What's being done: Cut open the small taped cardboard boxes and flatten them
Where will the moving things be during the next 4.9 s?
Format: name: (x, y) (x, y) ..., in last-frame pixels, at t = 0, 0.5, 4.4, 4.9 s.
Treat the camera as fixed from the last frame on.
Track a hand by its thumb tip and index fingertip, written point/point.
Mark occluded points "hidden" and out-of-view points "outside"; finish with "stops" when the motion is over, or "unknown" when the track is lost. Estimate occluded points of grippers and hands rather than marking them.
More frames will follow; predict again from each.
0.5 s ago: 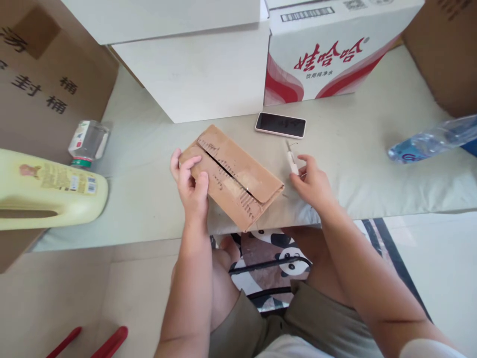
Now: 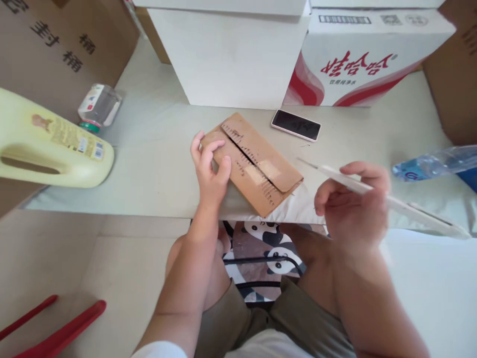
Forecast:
small brown cardboard box: (252, 164) (250, 167) (240, 161) (240, 154)
white utility knife: (380, 197) (306, 200) hidden hidden
left hand: (229, 157)/(223, 146) (235, 158)/(227, 148) (184, 149)/(195, 155) (178, 143)/(194, 146)
right hand: (367, 186)/(337, 177) (281, 190)/(276, 181) (327, 162)/(313, 160) (319, 169)/(307, 158)

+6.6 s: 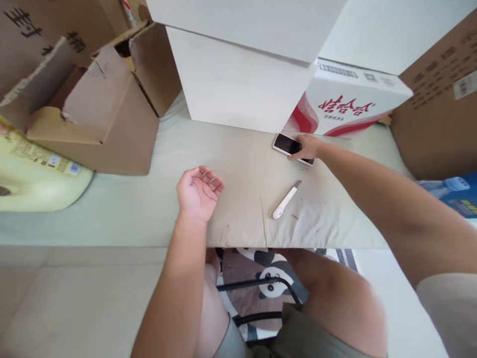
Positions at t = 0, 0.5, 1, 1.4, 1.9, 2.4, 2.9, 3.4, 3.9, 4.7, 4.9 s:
small brown cardboard box: (93, 117) (93, 117) (97, 125) (203, 154) (236, 193) (248, 191) (247, 202) (247, 203) (221, 187) (251, 186) (239, 206)
left hand: (200, 169)/(204, 171) (181, 170)/(185, 175) (115, 186)/(125, 198) (82, 201)/(97, 205) (198, 173)/(170, 159) (212, 177)/(197, 170) (191, 202)/(181, 199) (219, 184)/(217, 169) (171, 178)/(180, 165) (229, 190)/(222, 188) (218, 184)/(204, 160)
right hand: (288, 160)/(292, 141) (256, 151)/(258, 129) (115, 163)/(114, 143) (240, 165)/(247, 148) (291, 201)/(287, 192) (312, 194)/(295, 188) (311, 196)/(290, 189) (317, 207)/(285, 204) (295, 196)/(265, 198) (293, 204)/(279, 188) (291, 207)/(271, 195)

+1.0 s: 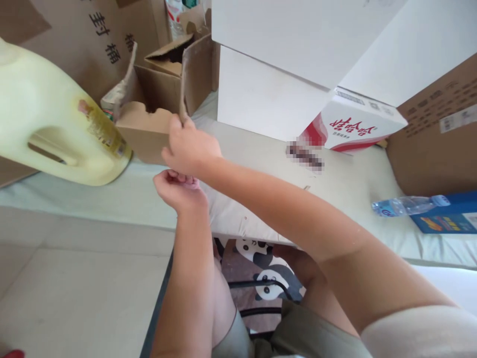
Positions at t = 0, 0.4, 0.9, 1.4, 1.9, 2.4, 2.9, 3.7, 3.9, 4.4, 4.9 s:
small brown cardboard box: (149, 114) (237, 149) (256, 186) (265, 186) (267, 195) (265, 196) (243, 181) (266, 183) (256, 199) (254, 201) (306, 222)
white utility knife: (294, 202) (294, 202) (294, 202) (294, 202) (294, 202) (294, 202) (294, 202) (294, 202) (294, 202) (300, 190) (367, 201)
left hand: (164, 167)/(168, 179) (146, 174)/(155, 179) (242, 163)/(216, 150) (255, 167)/(238, 161) (249, 180)/(230, 181) (255, 174)/(254, 162) (215, 165)/(222, 156) (254, 183)/(244, 183) (252, 175)/(238, 155) (256, 176)/(245, 163) (297, 196)/(292, 182)
right hand: (166, 148)/(165, 132) (273, 161)/(278, 149) (310, 196)/(305, 190) (327, 192)/(310, 187) (327, 192)/(308, 188) (333, 201)/(303, 199) (312, 193)/(283, 194) (312, 198)/(298, 186) (310, 201)/(291, 190) (297, 202)/(292, 197) (360, 192)/(339, 188)

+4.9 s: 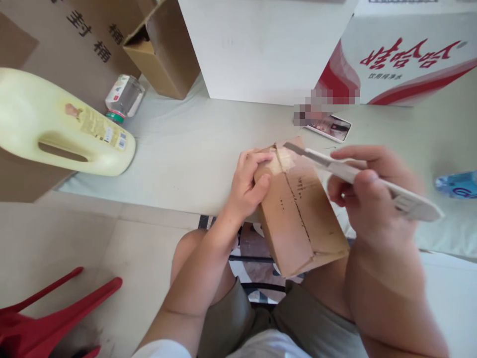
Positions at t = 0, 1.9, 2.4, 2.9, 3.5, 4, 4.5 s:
small brown cardboard box: (300, 207) (240, 175) (256, 167) (254, 156) (272, 162) (256, 176) (254, 173)
white utility knife: (365, 181) (289, 166) stops
right hand: (351, 169)/(327, 163) (296, 190)/(277, 176) (284, 206)/(282, 177) (298, 174)/(298, 179) (326, 170)/(316, 170) (327, 173)/(321, 179) (330, 163)/(323, 163)

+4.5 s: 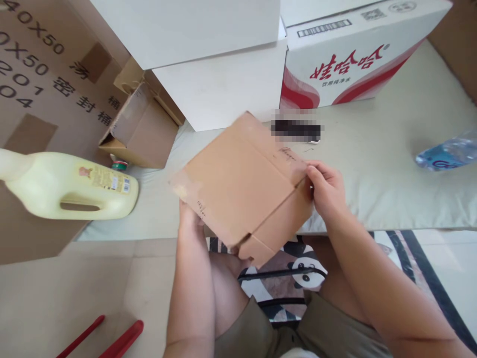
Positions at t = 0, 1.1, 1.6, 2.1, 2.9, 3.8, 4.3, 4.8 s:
small brown cardboard box: (244, 189) hidden (441, 62) stops
small brown cardboard box: (140, 131) (140, 131) (140, 131) (140, 131) (147, 128) (245, 208) (246, 188) (245, 161)
white utility knife: (275, 175) (275, 175) (275, 175) (275, 175) (275, 175) (307, 176) (320, 185) (312, 189)
left hand: (188, 178)/(199, 183) (258, 187)/(258, 177) (256, 186)/(256, 176) (259, 189)/(259, 179) (136, 150)/(133, 141) (212, 189)/(202, 184) (208, 179)/(213, 172) (221, 185)/(244, 189)

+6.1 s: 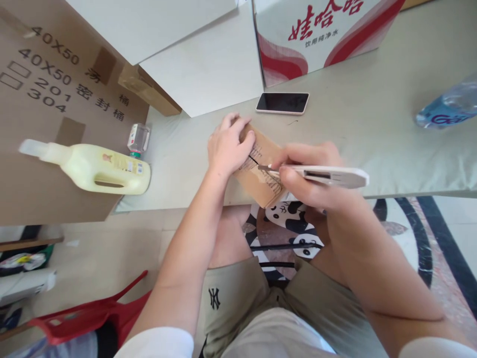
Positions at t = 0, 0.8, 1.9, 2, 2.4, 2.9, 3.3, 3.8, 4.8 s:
small brown cardboard box: (259, 169) (260, 167) (255, 160) (250, 159) (248, 155) (240, 152) (239, 152) (232, 145) (237, 152)
white utility knife: (319, 175) (307, 193) (296, 156) (295, 162) (302, 148) stops
left hand: (251, 136)/(252, 120) (250, 136)/(254, 121) (268, 197)/(236, 156) (261, 194)/(231, 157) (248, 187)/(218, 159) (235, 176)/(211, 159) (247, 180)/(217, 153) (200, 175)/(199, 174) (201, 171)/(208, 164)
right hand: (282, 168)/(277, 175) (277, 182)/(276, 185) (301, 163)/(290, 144) (300, 162)/(289, 145) (273, 159)/(259, 141) (261, 171)/(253, 154) (261, 171)/(252, 154) (273, 168)/(265, 164) (261, 175)/(263, 153)

